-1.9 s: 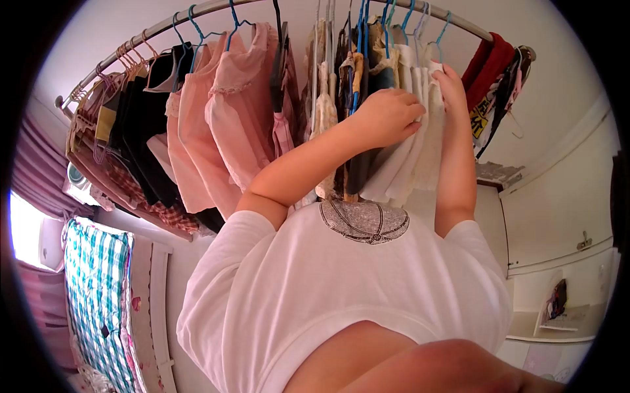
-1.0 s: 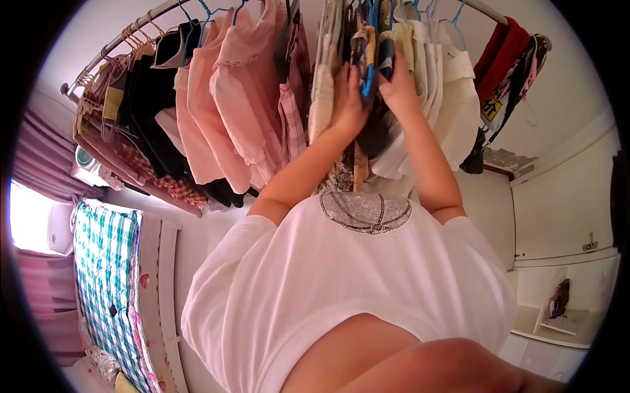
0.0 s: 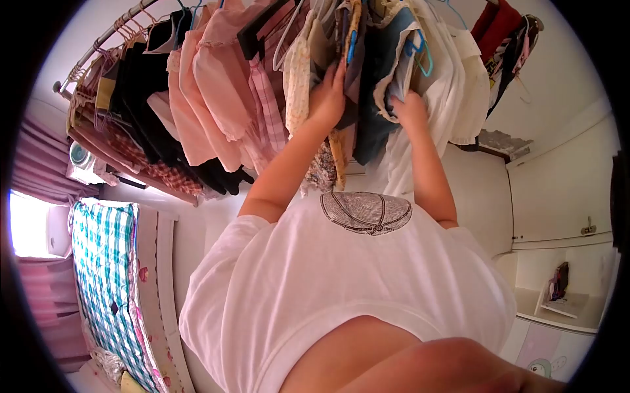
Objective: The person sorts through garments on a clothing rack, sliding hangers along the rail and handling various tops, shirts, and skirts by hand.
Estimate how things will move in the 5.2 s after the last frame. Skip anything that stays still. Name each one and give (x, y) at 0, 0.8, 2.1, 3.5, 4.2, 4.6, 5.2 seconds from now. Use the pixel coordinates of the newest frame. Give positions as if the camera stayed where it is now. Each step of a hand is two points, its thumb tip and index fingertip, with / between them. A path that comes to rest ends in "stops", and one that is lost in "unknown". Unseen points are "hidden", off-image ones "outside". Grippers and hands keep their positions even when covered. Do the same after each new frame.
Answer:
cream lace dress on white hanger: (296, 88) (323, 107) (175, 101) (218, 70) (239, 67) (264, 91) (313, 118)
yellow floral garment on blue hanger: (352, 25) (406, 42) stops
lace-trimmed denim garment on blue hanger: (384, 84) (370, 100) (415, 46) stops
pale yellow garment on teal hanger: (417, 44) (399, 64) hidden hidden hidden hidden hidden
gray and pink garment on blue hanger: (349, 93) (361, 85) hidden hidden hidden hidden hidden
dark patterned dress on hanger: (321, 167) (325, 172) (330, 150) (333, 163) stops
pink plaid skirt on black hanger: (268, 98) (268, 98) (274, 130) (268, 128) (268, 129) (269, 130) (293, 144)
pink ruffled blouse on blue hanger: (226, 79) (226, 79) (249, 64) (237, 60) (242, 66) (244, 64) (236, 75)
left hand: (338, 94)/(341, 61) (347, 111)/(347, 94) (293, 68)/(287, 53) (266, 48)/(266, 35) (274, 51)/(273, 35) (277, 51)/(275, 35) (293, 57)/(295, 35)
right hand: (390, 97)/(399, 95) (367, 106)/(371, 98) (311, 29)/(322, 18) (292, 26)/(315, 15) (321, 23)/(326, 13) (337, 107)/(342, 97) (366, 90)/(369, 77)

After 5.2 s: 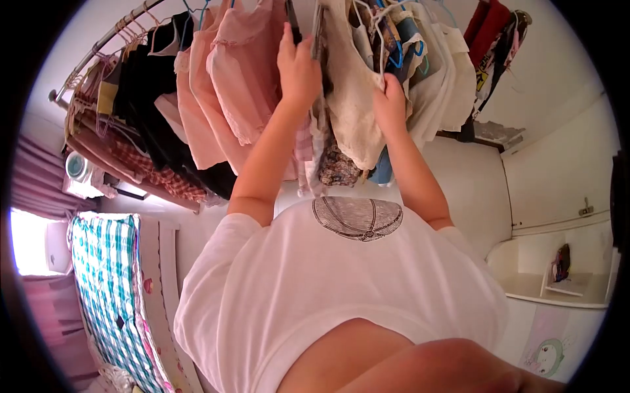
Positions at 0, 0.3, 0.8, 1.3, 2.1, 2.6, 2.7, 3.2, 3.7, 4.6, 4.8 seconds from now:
cream lace dress on white hanger: (352, 108) (343, 98) (353, 107) (353, 89) (340, 95) (337, 86) (339, 88) (348, 106) (377, 131) (430, 172) (422, 173)
pink plaid skirt on black hanger: (303, 142) (309, 141) (312, 135) (306, 129) (286, 138) (270, 137) (270, 139) (284, 133) (284, 120) (284, 97) (284, 97)
left hand: (307, 57)/(309, 35) (319, 62)/(319, 38) (345, 66)/(353, 54) (331, 62)/(335, 43) (300, 56)/(305, 41) (269, 60)/(277, 43) (269, 61)/(277, 44) (302, 62)/(293, 39) (333, 85)/(316, 63) (416, 154)/(421, 146) (431, 126)/(437, 116)
right hand: (376, 87)/(377, 75) (357, 95)/(359, 83) (363, 70)/(368, 60) (372, 59)/(376, 51) (361, 79)/(368, 68) (364, 64)/(369, 56) (366, 74)/(370, 66) (396, 138)/(397, 131) (451, 154)/(452, 152) (494, 179)/(496, 176) (496, 177)/(497, 172)

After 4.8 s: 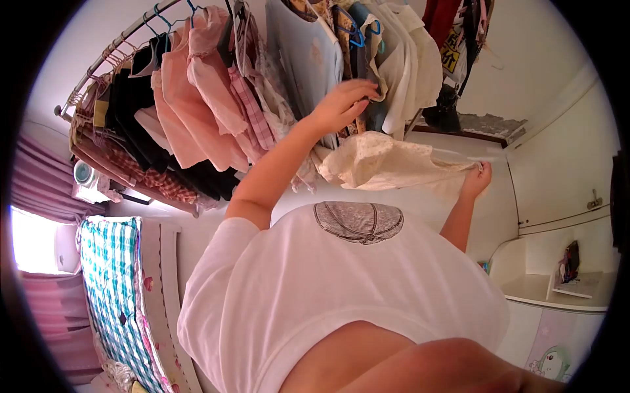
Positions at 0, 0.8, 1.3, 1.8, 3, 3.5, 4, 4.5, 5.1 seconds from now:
cream lace dress on white hanger: (394, 165) (353, 160) (333, 160) (344, 155) (320, 118) (225, 49) (235, 17) (261, 24) (208, 21)
yellow floral garment on blue hanger: hidden (283, 29) hidden hidden (297, 25) (284, 17) (288, 13) (291, 10) hidden
lace-trimmed denim garment on blue hanger: (368, 59) (368, 59) (293, 39) (286, 33) (318, 35) (311, 12) (321, 11) stops
pale yellow garment on teal hanger: (381, 75) (381, 75) (319, 28) (313, 33) (336, 39) (324, 9) (330, 4) stops
gray and pink garment on blue hanger: hidden (289, 61) hidden hidden hidden hidden (276, 86) stops
light blue top on white hanger: (309, 64) (268, 49) (265, 23) stops
left hand: (368, 107)/(375, 96) (286, 78)/(285, 68) (312, 78)/(320, 69) (304, 67)/(307, 59) (332, 70)/(338, 60) (317, 44)/(322, 35) (321, 36)/(322, 26) stops
right hand: (479, 164)/(479, 159) (422, 164)/(417, 160) (390, 175)/(383, 167) (408, 158)/(403, 148) (365, 83)/(371, 76) (347, 10)/(349, 11) outside (353, 1)/(350, 3) outside

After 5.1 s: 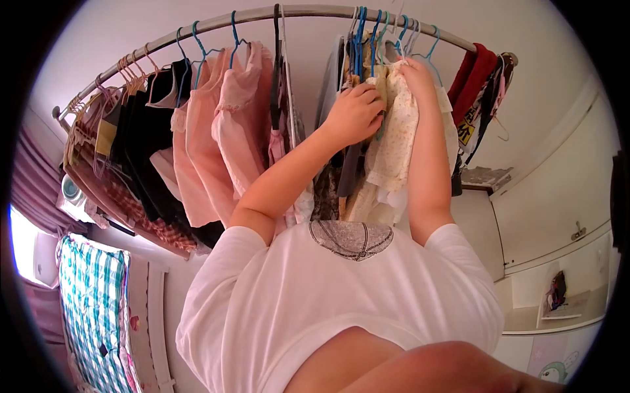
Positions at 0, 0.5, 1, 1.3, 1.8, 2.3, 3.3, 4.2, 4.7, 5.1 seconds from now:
cream lace dress on white hanger: (396, 138) (381, 157) (365, 165) (388, 186) (388, 186) (388, 186) (450, 173) (427, 165) (413, 168) (407, 169)
yellow floral garment on blue hanger: hidden hidden (352, 81) (356, 90) (362, 88) (350, 99) (349, 105) stops
lace-trimmed denim garment on blue hanger: (371, 83) (369, 83) (369, 85) (377, 101) (377, 101) (377, 101) (377, 101) (367, 87) stops
white top on light blue hanger: (447, 123) (447, 123) (447, 123) (447, 123) (447, 123) (447, 123) (451, 135) (480, 130) stops
white garment on pale hanger: (422, 168) (422, 168) (422, 168) (422, 168) (422, 168) (422, 168) hidden (434, 144) (428, 141) (446, 134)
gray and pink garment on blue hanger: (349, 172) (349, 172) (349, 172) (349, 172) (349, 172) (361, 164) (385, 142) hidden hidden hidden
dark patterned dress on hanger: (327, 192) (327, 192) (327, 192) (327, 192) (329, 202) (328, 195) (355, 162) stops
light blue top on white hanger: (330, 86) (330, 86) (330, 86) (330, 86) (331, 94) (301, 87) (320, 131) stops
left hand: (379, 117)/(380, 107) (374, 115)/(375, 107) (370, 120)/(375, 109) (368, 122)/(353, 85) (366, 106)/(356, 81) (340, 99)/(327, 77) (435, 131)/(438, 116) (415, 123)/(414, 105) (417, 132)/(417, 113) (411, 123)/(413, 112)
right hand: (403, 66)/(396, 57) (399, 85)/(393, 80) (403, 99)/(406, 83) (416, 98)/(417, 81) (365, 92)/(378, 74) (363, 95)/(368, 76) (441, 108)/(435, 100) (410, 97)/(412, 87) (412, 98)/(414, 83) (441, 95)/(447, 84)

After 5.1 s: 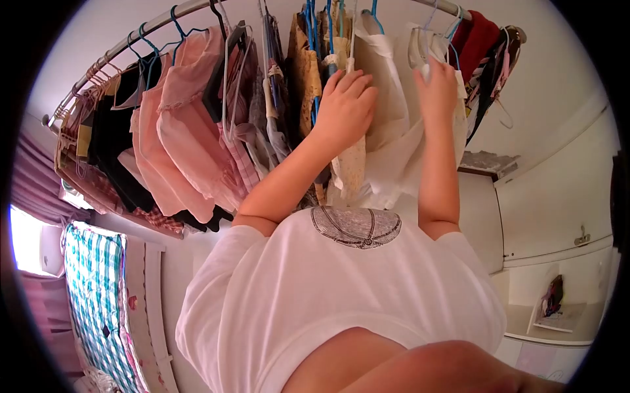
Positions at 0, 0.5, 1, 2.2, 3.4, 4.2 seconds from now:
cream lace dress on white hanger: (349, 165) (354, 157) (350, 153) (427, 144) stops
yellow floral garment on blue hanger: (308, 86) (308, 86) (308, 86) (296, 75) (301, 65) (328, 101)
lace-trimmed denim garment on blue hanger: (331, 63) (329, 63) (323, 63) (326, 150) (341, 137) (341, 137)
pale yellow garment on teal hanger: (342, 51) (343, 52) (338, 53) (375, 88) (408, 87) (408, 87)
white garment on pale hanger: (415, 118) (457, 121) stops
white garment on blue hanger: (386, 98) (398, 97) (445, 124) stops
left hand: (372, 104)/(374, 91) (365, 107)/(358, 80) (355, 107)/(345, 92) (334, 101)/(331, 72) (308, 107)/(304, 80) (320, 115)/(312, 94)
right hand: (418, 69)/(426, 55) (418, 79)/(420, 61) (355, 82)/(359, 61) (410, 70)/(413, 56) (328, 73)/(329, 58) (343, 64)/(346, 63)

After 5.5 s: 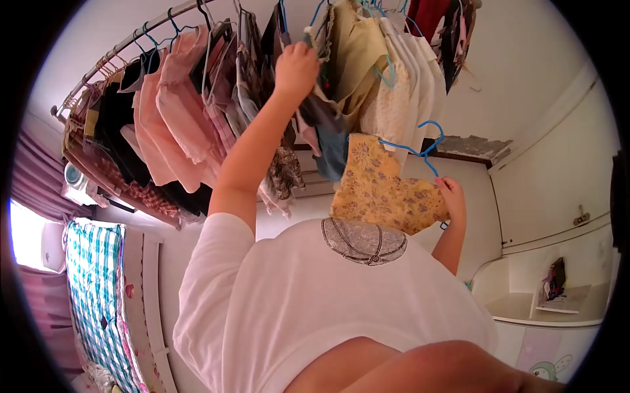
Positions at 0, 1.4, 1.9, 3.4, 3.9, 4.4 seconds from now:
yellow floral garment on blue hanger: (384, 192) (329, 100) (342, 95) (343, 51) stops
lace-trimmed denim garment on blue hanger: (327, 113) (303, 39) (300, 35) (246, 45) stops
dark patterned dress on hanger: (285, 169) (285, 169) (285, 169) (275, 160) (283, 144) (297, 138)
pink plaid skirt on black hanger: (222, 128) (222, 128) (222, 128) (222, 128) (223, 148) (223, 149)
pink ruffled blouse on blue hanger: (187, 103) (187, 103) (187, 103) (187, 103) (187, 103) (180, 117)
left hand: (315, 62)/(311, 55) (321, 67)/(322, 63) (317, 67)/(320, 59) (236, 82)/(233, 71) (204, 80)/(194, 68) (200, 77)/(199, 70)
right hand: (437, 180)/(440, 188) (342, 2)/(342, 16) (352, 17)/(356, 26) (231, 49)/(235, 34) (263, 41)/(267, 27) (283, 40)/(284, 31)

